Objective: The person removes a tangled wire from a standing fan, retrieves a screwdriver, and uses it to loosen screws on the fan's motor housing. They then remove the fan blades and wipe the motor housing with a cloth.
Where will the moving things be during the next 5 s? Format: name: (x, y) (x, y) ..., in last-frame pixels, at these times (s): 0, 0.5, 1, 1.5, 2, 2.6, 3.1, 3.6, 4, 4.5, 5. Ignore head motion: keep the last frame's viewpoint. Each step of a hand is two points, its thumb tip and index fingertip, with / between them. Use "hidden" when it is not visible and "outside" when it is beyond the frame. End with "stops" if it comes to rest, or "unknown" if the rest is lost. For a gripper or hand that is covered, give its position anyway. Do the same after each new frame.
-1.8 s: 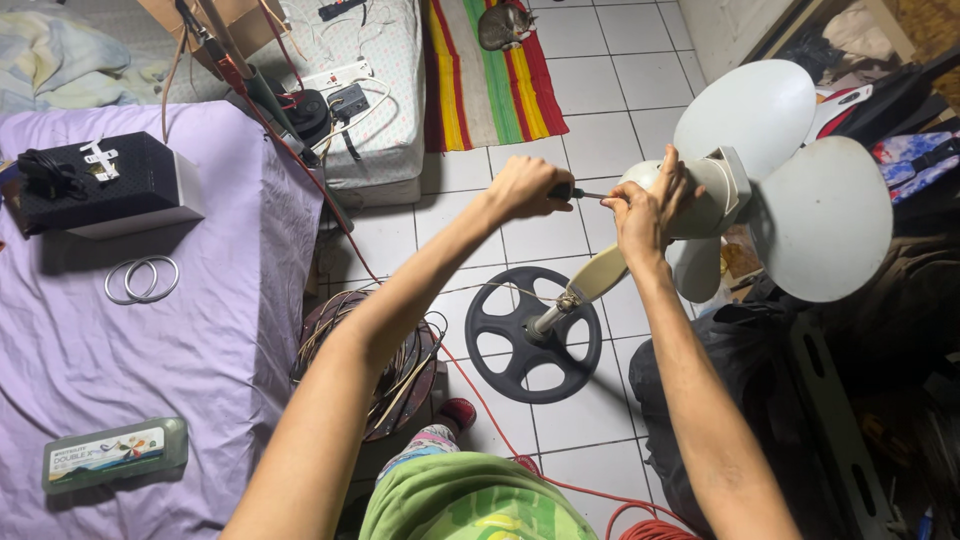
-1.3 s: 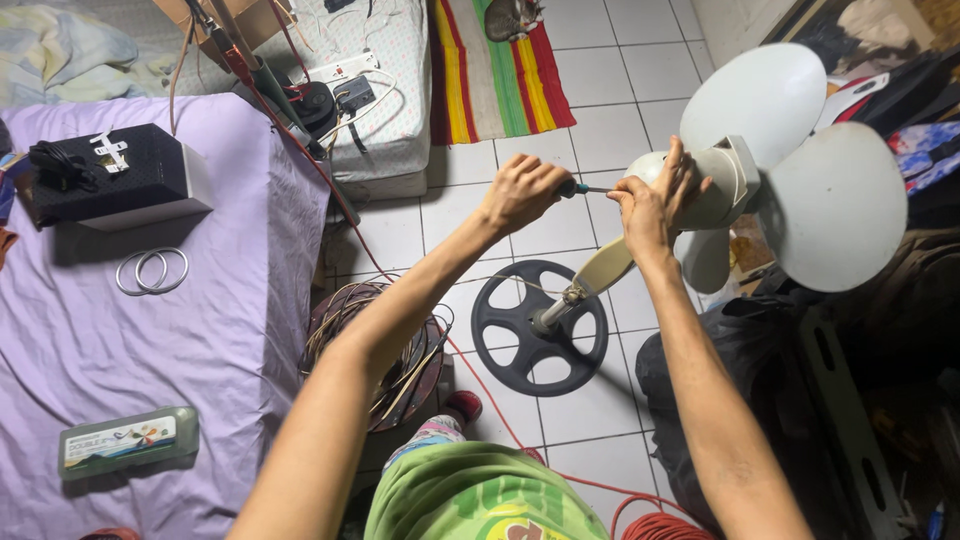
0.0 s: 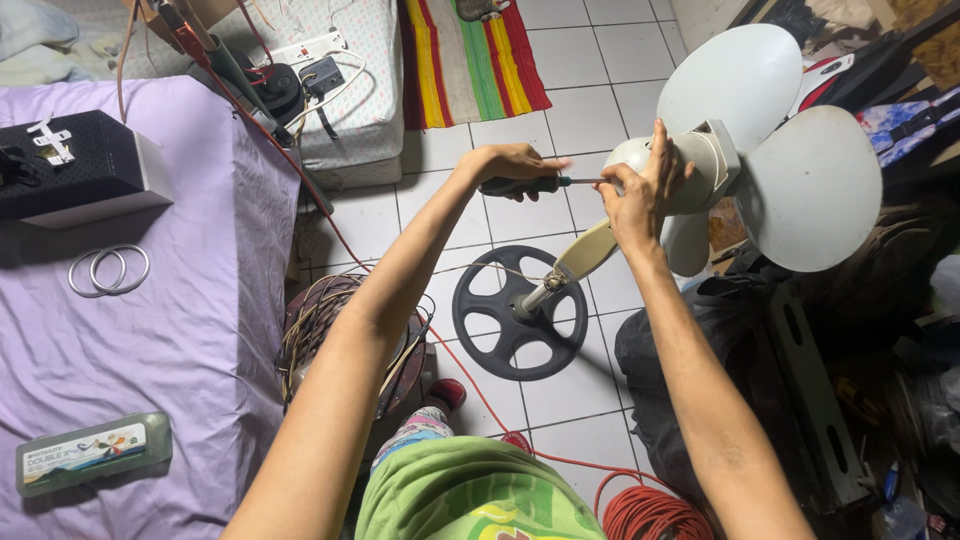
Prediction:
green-handled screwdriver: (543, 185) (552, 174) (542, 182) (544, 182) (551, 171) (552, 175) (548, 170) (546, 178) (524, 184) (524, 186) (515, 197)
left hand: (569, 171)/(538, 193) (549, 185)/(532, 181) (540, 201)/(535, 176) (557, 177)/(527, 192) (550, 194)/(540, 163) (560, 195)/(536, 184) (557, 183)/(534, 178) (553, 196)/(528, 189) (545, 181)/(529, 182) (542, 188)/(528, 185) (530, 200)/(518, 194)
right hand: (596, 188)/(604, 183) (599, 194)/(607, 168) (603, 201)/(611, 160) (598, 199)/(602, 172) (591, 177)/(597, 179) (591, 178)/(599, 177) (589, 181)/(599, 177) (596, 196)/(615, 147) (598, 197)/(617, 144) (598, 195)/(618, 143) (595, 205)/(623, 151)

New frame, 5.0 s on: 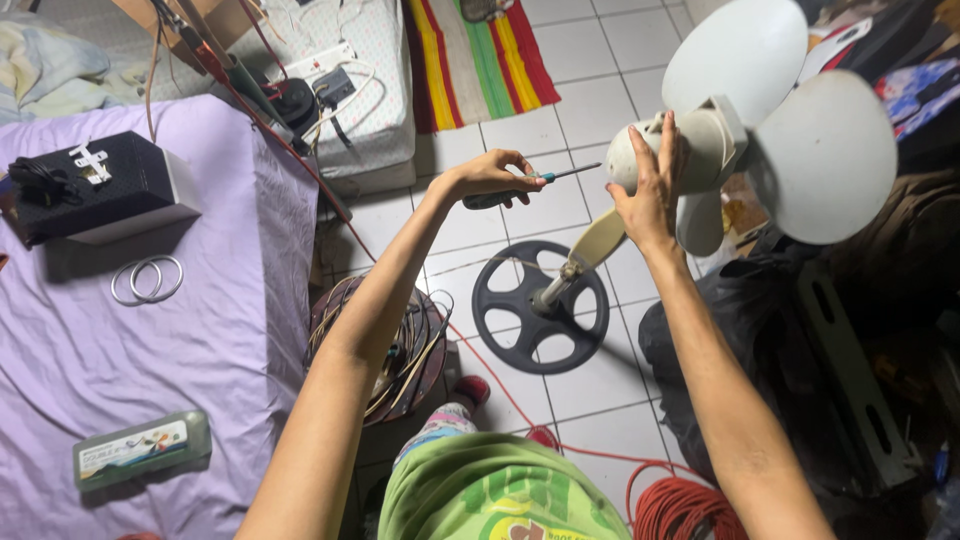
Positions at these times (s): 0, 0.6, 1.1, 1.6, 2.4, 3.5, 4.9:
green-handled screwdriver: (525, 186) (544, 274) (634, 399) outside outside outside outside
white standing fan: (690, 153) (607, 246) stops
left hand: (539, 187)/(528, 183) (555, 279)/(547, 282) (638, 412)/(639, 392) outside outside outside outside
right hand: (606, 188)/(630, 131) (604, 281)/(609, 269) (663, 406)/(649, 395) outside outside outside outside

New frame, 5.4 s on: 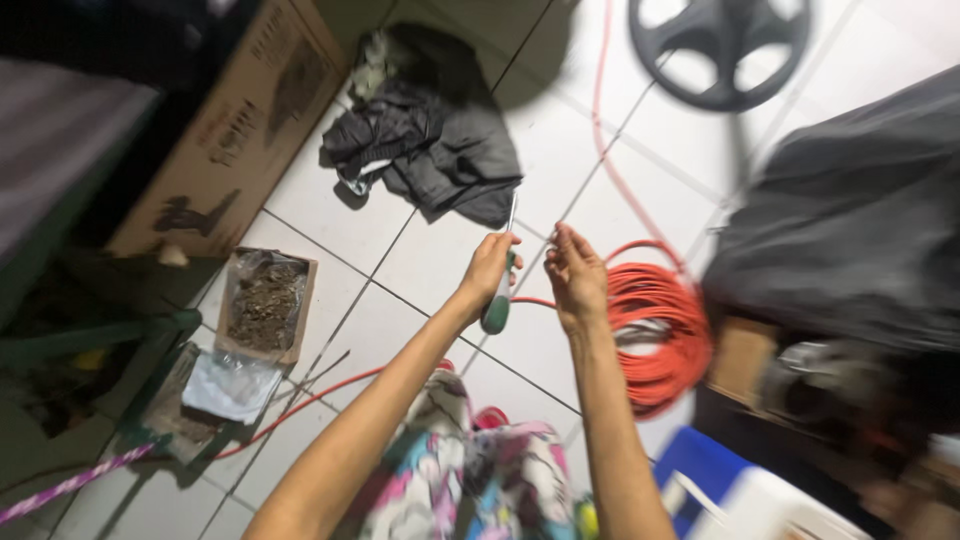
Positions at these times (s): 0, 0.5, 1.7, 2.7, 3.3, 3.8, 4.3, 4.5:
green-handled screwdriver: (502, 278) (527, 266) outside outside outside outside outside outside
white standing fan: (720, 30) (720, 30) (720, 30) (720, 30) outside outside outside outside
left hand: (509, 235)/(518, 244) (570, 252)/(555, 234) outside outside outside outside outside outside
right hand: (562, 231)/(556, 226) (635, 208)/(646, 195) outside outside outside outside outside outside

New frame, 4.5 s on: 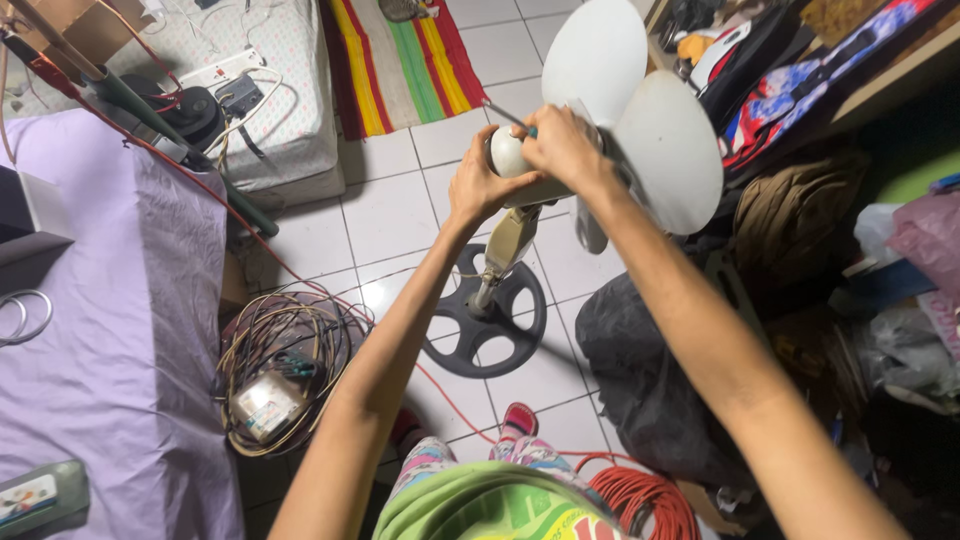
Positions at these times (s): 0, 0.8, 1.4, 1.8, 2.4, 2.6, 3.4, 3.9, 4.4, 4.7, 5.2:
green-handled screwdriver: (528, 129) (538, 102) (556, 150) (584, 155) (553, 249) (544, 253) (385, 282) (283, 329) (276, 344) stops
white standing fan: (534, 165) (549, 168) (539, 167) (543, 170) (551, 163) (540, 165) (491, 256) stops
left hand: (544, 180)/(494, 129) (546, 191)/(499, 132) (541, 198)/(495, 132) (544, 199)/(498, 135) (547, 197)/(515, 121) (534, 192)/(509, 127) (376, 289)/(368, 275) (275, 317)/(273, 322) (271, 325)/(258, 321) (328, 285)/(316, 276) (503, 194)/(436, 156)
right hand: (528, 140)/(522, 131) (513, 132)/(525, 118) (557, 152)/(533, 132) (560, 147)/(557, 134) (551, 193)/(570, 196) (544, 191)/(548, 192) (391, 299)/(384, 273) (285, 346)/(278, 318) (275, 335)/(275, 318) (333, 313)/(330, 309) (568, 196)/(546, 204)

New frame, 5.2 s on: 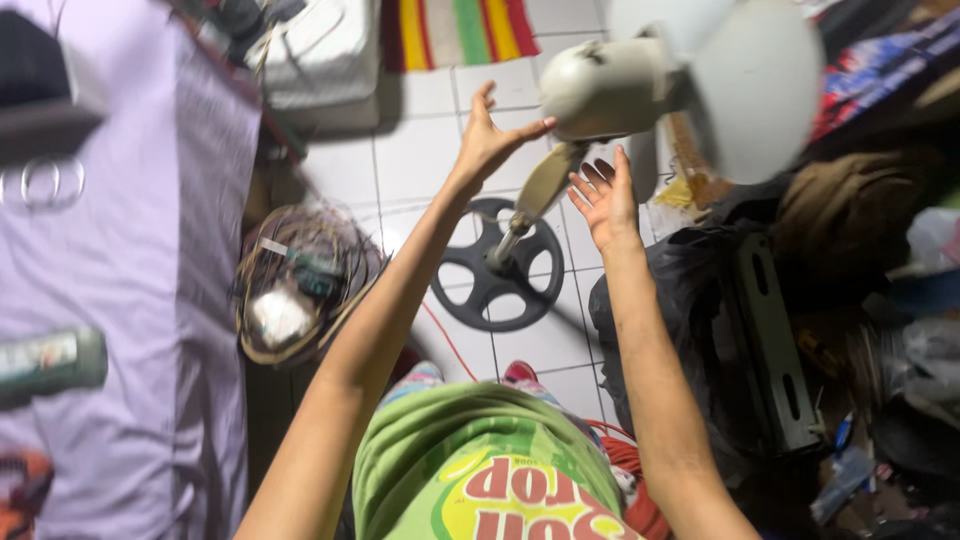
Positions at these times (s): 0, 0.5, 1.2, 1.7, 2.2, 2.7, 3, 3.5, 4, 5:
white standing fan: (603, 90) (591, 87) (601, 96) (601, 117) (597, 115) (597, 119) (595, 123) (602, 131) (594, 121) (582, 106)
left hand: (552, 126)/(485, 80) (581, 134)/(557, 38) (580, 147)/(575, 52) (602, 71)/(596, 85) (579, 77)/(581, 95) (582, 82)/(576, 96) (582, 80)/(582, 98) (618, 128)/(594, 84) (608, 130)/(586, 73) (599, 130)/(561, 71)
right hand: (620, 141)/(591, 152) (639, 107)/(604, 109) (644, 115)/(621, 124) (622, 128)/(601, 146) (615, 114)/(588, 131) (614, 110)/(586, 126) (614, 112)/(584, 134) (606, 134)/(596, 147) (645, 116)/(669, 105) (630, 85)/(644, 78)

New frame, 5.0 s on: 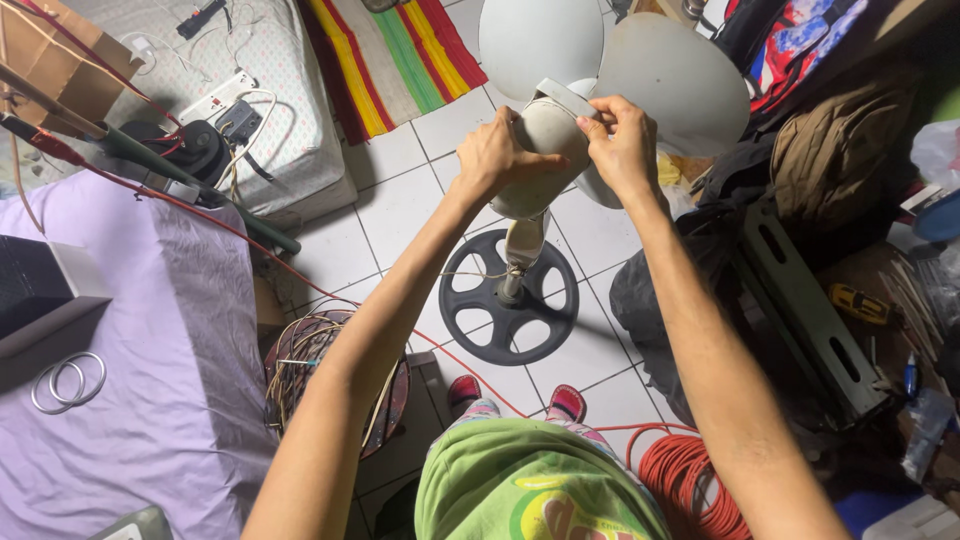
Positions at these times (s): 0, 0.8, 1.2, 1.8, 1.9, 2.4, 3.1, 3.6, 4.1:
left hand: (564, 168)/(510, 120) (573, 168)/(525, 121) (571, 181)/(511, 123) (560, 164)/(502, 118) (545, 175)/(479, 111) (537, 193)/(486, 124) (538, 209)/(473, 147) (543, 210)/(486, 144) (541, 218)/(506, 130)
right hand: (581, 117)/(593, 105) (578, 118)/(591, 108) (577, 118)/(589, 111) (579, 115)/(593, 108) (585, 112)/(598, 104) (570, 180)/(565, 165) (582, 154)/(561, 159) (569, 110)/(573, 90) (564, 123)/(550, 109)

